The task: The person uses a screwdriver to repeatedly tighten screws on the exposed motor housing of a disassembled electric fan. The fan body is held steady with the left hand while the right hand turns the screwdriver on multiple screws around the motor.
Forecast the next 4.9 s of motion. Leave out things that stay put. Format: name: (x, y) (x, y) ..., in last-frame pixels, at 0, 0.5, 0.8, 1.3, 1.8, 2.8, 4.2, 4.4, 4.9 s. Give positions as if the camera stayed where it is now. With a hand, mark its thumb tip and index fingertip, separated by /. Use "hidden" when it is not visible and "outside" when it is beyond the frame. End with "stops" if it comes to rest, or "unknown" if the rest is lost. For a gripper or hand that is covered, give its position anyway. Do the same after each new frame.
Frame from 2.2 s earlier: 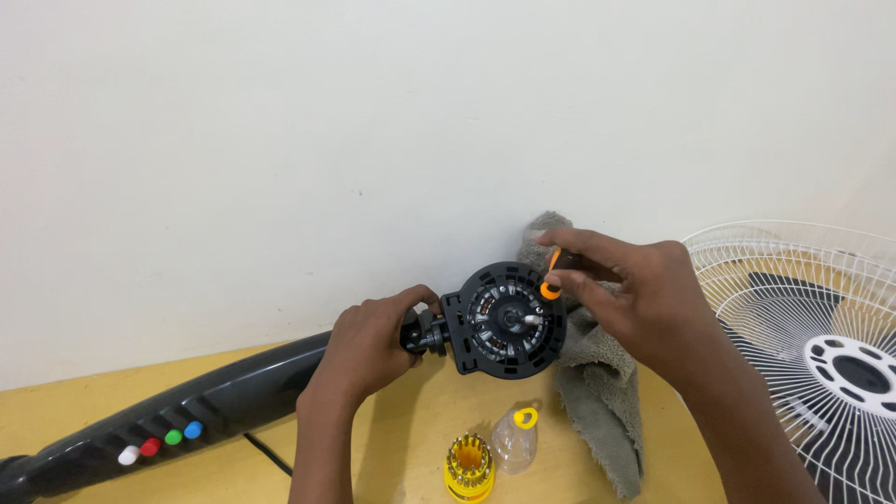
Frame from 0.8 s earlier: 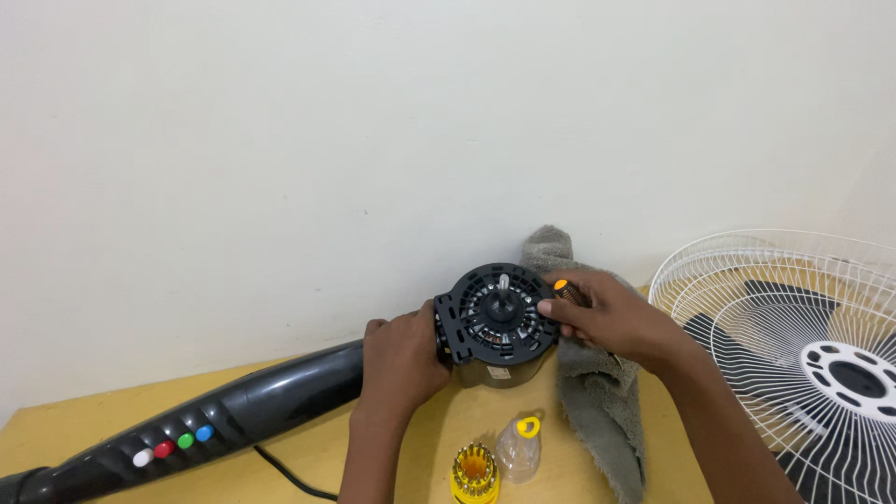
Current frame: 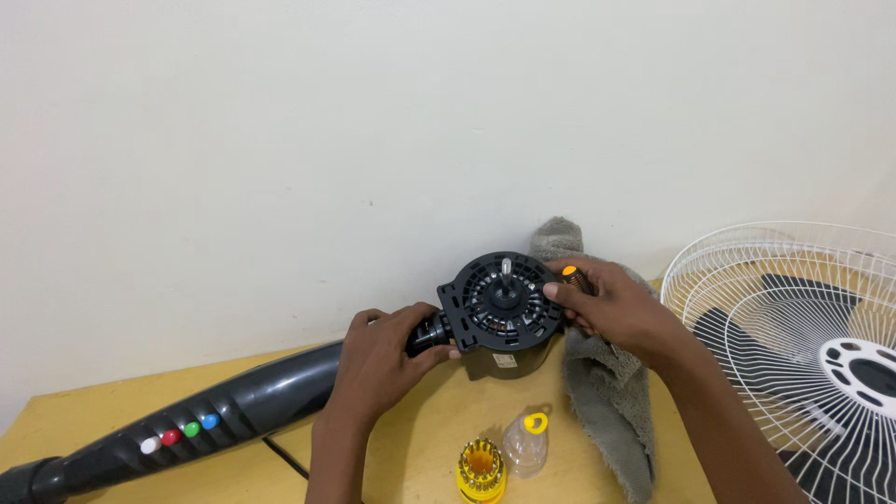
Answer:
orange and black screwdriver: (577, 280) (621, 226) (582, 239) (569, 243) (525, 246) (543, 239) (557, 240) (555, 248) (562, 247)
right hand: (546, 290)/(538, 278) (610, 224)/(612, 179) (573, 237)/(572, 205) (561, 245)/(559, 212) (503, 258)/(505, 209) (527, 247)/(539, 219) (549, 240)/(525, 214) (551, 255)/(527, 236) (558, 255)/(534, 243)

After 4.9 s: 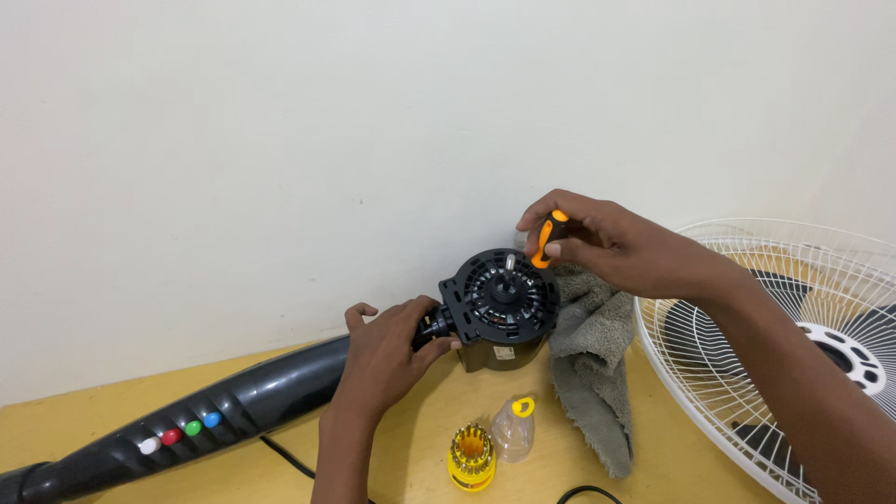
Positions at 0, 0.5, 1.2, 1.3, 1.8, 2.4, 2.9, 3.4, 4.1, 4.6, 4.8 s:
orange and black screwdriver: (549, 239) (542, 226) (523, 231) (525, 230) (532, 229) (550, 234) (532, 229) (539, 228) (528, 229) (544, 224) (536, 230)
right hand: (545, 247)/(522, 236) (522, 230)/(535, 218) (492, 236)/(518, 233) (505, 224)/(519, 234) (517, 226)/(528, 213) (526, 234)/(554, 202) (528, 236)/(523, 200) (522, 230)/(542, 207) (519, 232)/(515, 202) (521, 227)/(550, 202) (517, 239)/(516, 193)

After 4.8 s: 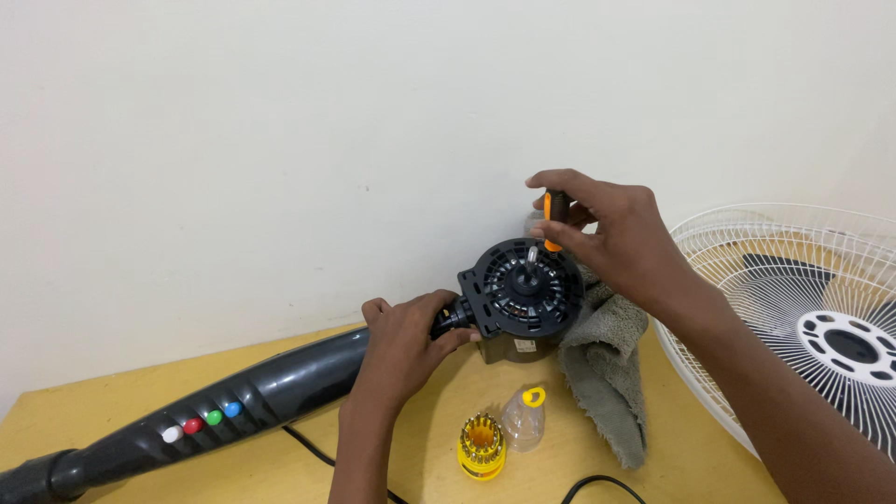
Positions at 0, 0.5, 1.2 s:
right hand: (534, 230)/(534, 183) (532, 228)/(539, 190) (559, 222)/(537, 176)

